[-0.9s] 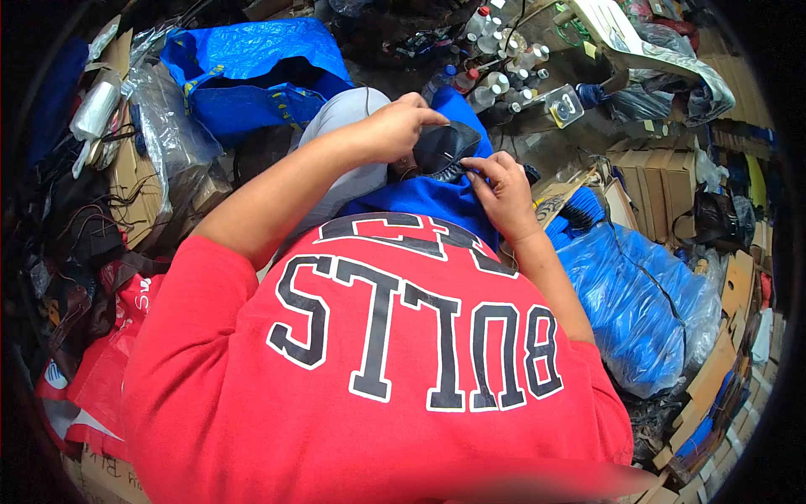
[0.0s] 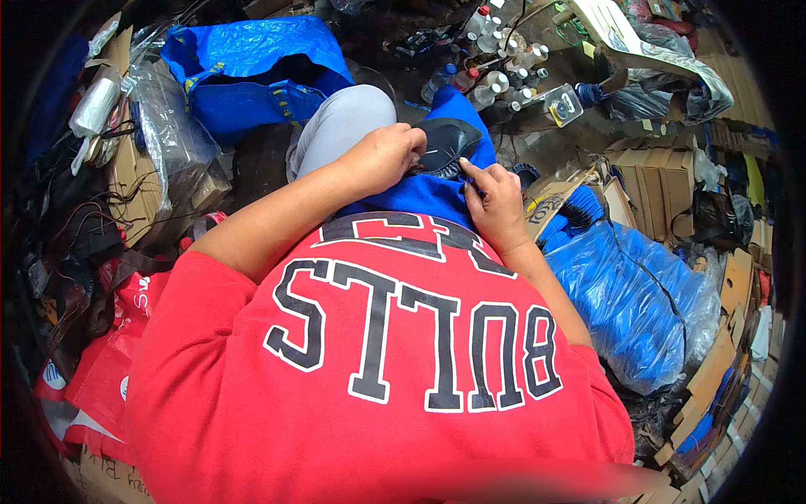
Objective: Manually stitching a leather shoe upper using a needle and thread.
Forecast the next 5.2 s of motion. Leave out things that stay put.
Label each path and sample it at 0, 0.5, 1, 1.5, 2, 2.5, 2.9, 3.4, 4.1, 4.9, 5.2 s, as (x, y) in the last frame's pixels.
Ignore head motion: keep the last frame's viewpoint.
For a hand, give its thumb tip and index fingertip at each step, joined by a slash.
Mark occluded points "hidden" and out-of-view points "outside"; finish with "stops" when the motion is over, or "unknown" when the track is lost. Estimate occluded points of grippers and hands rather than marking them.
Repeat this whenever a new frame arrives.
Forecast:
sewing needle with dark thread: (452, 156) (451, 157) (451, 155) (454, 157) (451, 152) (457, 156) (472, 156) (475, 159) hidden hidden (432, 151)
left hand: (415, 157)/(418, 153) (424, 158)/(429, 155) (423, 148)/(437, 149) (435, 153)/(447, 150) (431, 153)/(441, 144) (435, 151)/(432, 147) (436, 151)/(439, 148) (445, 154)/(441, 151) (441, 151)/(438, 147) (446, 112)/(442, 123) (356, 145)/(354, 138)
right hand: (467, 187)/(463, 165) (470, 185)/(465, 165) (479, 166)/(468, 157) (479, 171)/(466, 157) (472, 167)/(464, 154) (470, 159)/(473, 158) (484, 173)/(486, 173) (485, 187)/(486, 183) (475, 161)/(474, 156) (543, 106)/(527, 110) (493, 181)/(487, 173)

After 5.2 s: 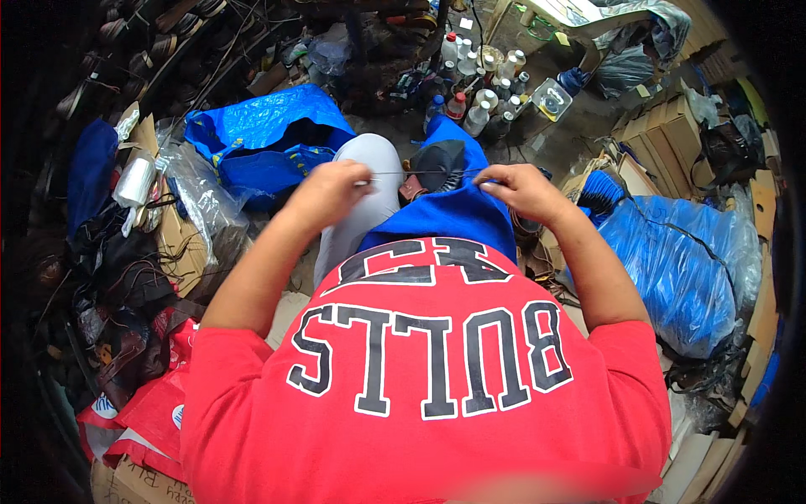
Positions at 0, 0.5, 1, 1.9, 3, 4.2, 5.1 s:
sewing needle with dark thread: (428, 173) (413, 163) (423, 173) (455, 174) hidden (467, 168) (461, 171)
left hand: (363, 183)/(360, 178) (116, 180)/(112, 173) (373, 176)/(363, 180) (445, 178)/(441, 167) (432, 175)/(451, 162) (350, 120)/(351, 133) (435, 172)/(439, 159)
right hand: (490, 185)/(485, 180) (690, 192)/(691, 185) (483, 170)/(494, 184) (471, 177)/(466, 170) (467, 176)/(459, 177) (526, 164)/(519, 174) (462, 152)/(476, 156)

